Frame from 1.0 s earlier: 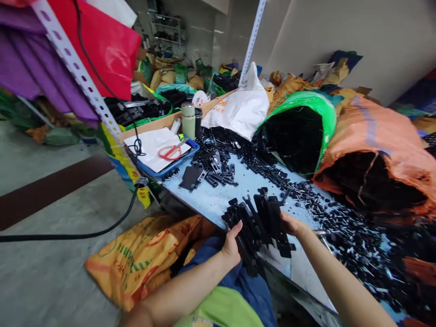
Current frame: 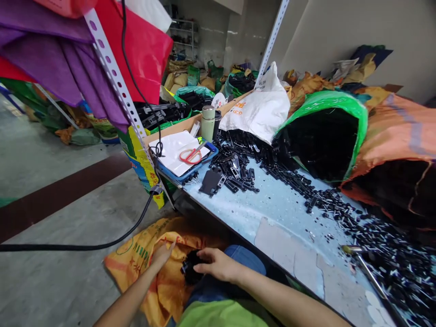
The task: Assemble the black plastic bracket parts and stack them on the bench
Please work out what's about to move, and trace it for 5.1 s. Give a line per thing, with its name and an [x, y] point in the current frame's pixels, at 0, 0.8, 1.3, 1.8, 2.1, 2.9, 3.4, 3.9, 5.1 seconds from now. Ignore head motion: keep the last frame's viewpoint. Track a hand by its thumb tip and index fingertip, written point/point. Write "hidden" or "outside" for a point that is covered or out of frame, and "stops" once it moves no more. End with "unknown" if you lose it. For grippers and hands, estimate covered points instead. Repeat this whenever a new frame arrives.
green woven sack of parts: [324, 134] [324, 134] [325, 130] [344, 137] [339, 129] [337, 134] stops
black plastic bracket body: hidden hidden hidden hidden [300, 207] [335, 210] [300, 250] [316, 253] [353, 262]
black ball-end arm: hidden hidden hidden hidden hidden hidden [302, 222] [321, 250] [375, 257]
right hand: [194, 268]/[195, 254] [312, 202]/[305, 199] [347, 158]/[352, 162] [391, 170]/[391, 175] [343, 163]/[354, 167] [339, 187]/[331, 190] [320, 270]/[318, 248] [330, 260]/[319, 237] [345, 268]/[358, 248]

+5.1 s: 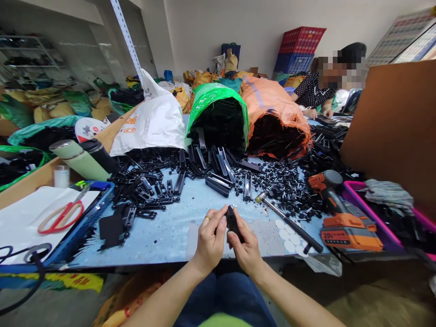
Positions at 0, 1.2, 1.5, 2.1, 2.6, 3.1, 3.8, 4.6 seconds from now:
black plastic bracket body: [233, 224] [220, 230] [223, 229] [217, 232] [213, 233] [227, 229] [227, 229] [222, 231]
black ball-end arm: [223, 220] [216, 249] [215, 247] [213, 252] [217, 247] stops
black plastic channel link: hidden hidden [251, 189] [249, 248] [242, 239] [253, 237] [258, 236] [252, 236]
left hand: [223, 222]/[228, 207] [214, 232]/[222, 223] [218, 207]/[217, 201] [225, 233]/[229, 225] [235, 247]/[229, 231] [243, 205]/[244, 201] [216, 203]/[212, 198] [209, 226]/[205, 220]
right hand: [229, 234]/[233, 210] [281, 160]/[282, 161] [269, 203]/[265, 195] [250, 254]/[251, 247] [244, 244]/[247, 238] [253, 243]/[253, 237] [257, 186]/[256, 184] [241, 228]/[242, 228]

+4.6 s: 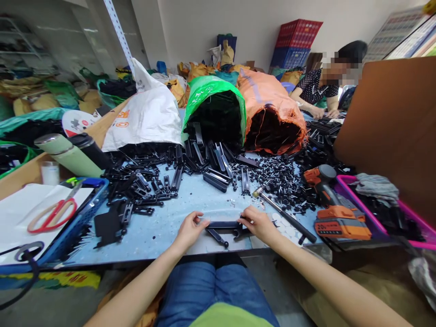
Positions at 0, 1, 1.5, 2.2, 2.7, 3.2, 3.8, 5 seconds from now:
black plastic bracket body: [222, 225] [243, 265] [210, 209] [208, 190] stops
black plastic channel link: [251, 230] [261, 270] [216, 206] hidden hidden hidden hidden hidden
black plastic bracket body: [215, 183] [215, 183] [209, 181] [214, 214] [226, 224] [235, 222] [233, 224] [232, 226]
black ball-end arm: hidden hidden hidden hidden [193, 226] [199, 215] [220, 216] hidden
left hand: [209, 221]/[205, 215] [224, 263]/[236, 239] [218, 214]/[210, 201] [164, 198]/[170, 194] [191, 229]/[192, 225] [202, 214]/[201, 210] [222, 220]/[221, 222] [222, 228]/[234, 219]
right hand: [241, 222]/[242, 222] [245, 239]/[225, 230] [213, 186]/[215, 181] [220, 218]/[222, 202] [227, 229]/[222, 217] [232, 210]/[227, 208] [231, 211]/[227, 204] [252, 180]/[251, 175]

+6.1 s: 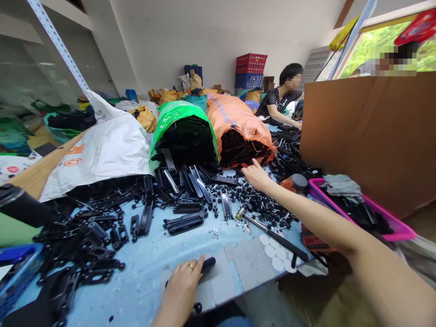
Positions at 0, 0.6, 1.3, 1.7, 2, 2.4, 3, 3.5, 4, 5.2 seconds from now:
black plastic bracket body: [198, 270] [195, 267] [195, 269] [196, 272] [193, 278] [192, 279] [216, 263] stops
black ball-end arm: [196, 306] [198, 301] [197, 301] [197, 304] [200, 301] [203, 296] [208, 290] stops
black plastic channel link: [244, 166] [227, 254] [238, 217] [230, 282] [226, 275] [223, 272] [242, 267] [250, 264] stops
left hand: [194, 270]/[204, 256] [204, 267]/[208, 254] [206, 269]/[210, 258] [205, 273]/[215, 255] [225, 294]/[215, 262] [222, 287]/[214, 267] [217, 206]/[217, 205] [213, 205]/[214, 205] [216, 209]/[216, 208] [227, 199]/[226, 199]
right hand: [246, 178]/[245, 175] [231, 267]/[234, 259] [237, 237]/[240, 233] [230, 290]/[234, 278] [228, 285]/[232, 274] [225, 281]/[228, 272] [242, 271]/[242, 262] [240, 198]/[239, 198] [234, 253]/[234, 254] [237, 272]/[230, 258]

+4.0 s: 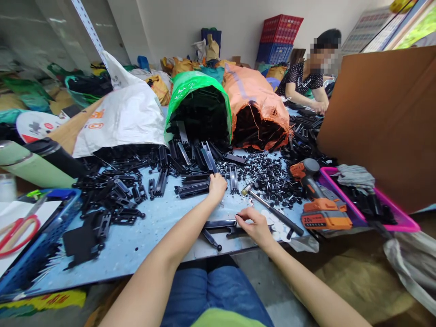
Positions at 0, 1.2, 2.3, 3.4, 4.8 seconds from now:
black plastic bracket body: [219, 224] [219, 224] [212, 227] [197, 203] [191, 201]
black plastic channel link: [249, 231] [250, 231] [244, 231] [206, 200] hidden
black plastic bracket body: hidden hidden hidden [214, 165] [218, 228]
left hand: [224, 182]/[224, 183] [235, 175]/[234, 175] [198, 223]/[195, 220] [209, 211]/[204, 195] [201, 224]/[204, 212]
right hand: [239, 217]/[238, 219] [239, 233]/[234, 222] [234, 235]/[229, 223] [213, 175]/[215, 168] [212, 217]/[205, 206]

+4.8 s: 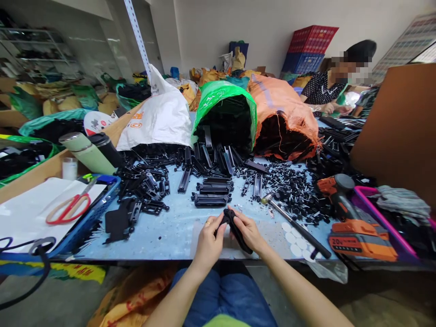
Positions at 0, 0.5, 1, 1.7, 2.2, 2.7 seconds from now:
black plastic bracket body: [238, 232] [229, 229] [230, 235] [220, 230] [217, 234] [235, 230]
black ball-end arm: [221, 224] [215, 218] [217, 252] [222, 254] [224, 249] [226, 244]
black plastic channel link: hidden hidden hidden [249, 244] [245, 241] [258, 241]
left hand: [224, 224]/[226, 213] [217, 220]/[217, 210] [222, 229]/[230, 222] [234, 233]/[238, 224] [245, 248]/[236, 232] [257, 193]/[258, 188]
right hand: [234, 219]/[227, 207] [225, 222]/[220, 207] [268, 147]/[266, 144] [257, 244]/[260, 240] [252, 245]/[254, 241] [261, 243]/[262, 237]

